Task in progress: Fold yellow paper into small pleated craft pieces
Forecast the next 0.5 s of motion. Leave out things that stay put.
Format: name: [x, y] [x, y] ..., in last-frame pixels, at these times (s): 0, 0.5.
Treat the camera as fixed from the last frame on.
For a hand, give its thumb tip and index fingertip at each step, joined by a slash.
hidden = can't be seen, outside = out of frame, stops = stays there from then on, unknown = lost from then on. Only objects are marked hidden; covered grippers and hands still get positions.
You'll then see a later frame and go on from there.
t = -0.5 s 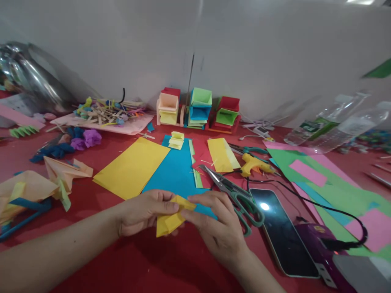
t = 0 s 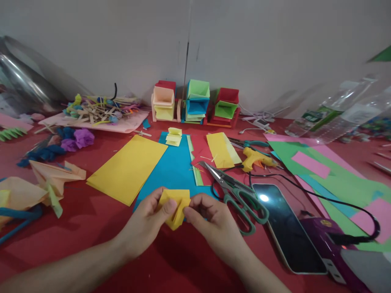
small folded yellow paper: [175, 208] [183, 210]
left hand: [180, 201]/[178, 201] [178, 214]/[177, 201]
right hand: [184, 207]/[189, 212] [184, 217]/[185, 211]

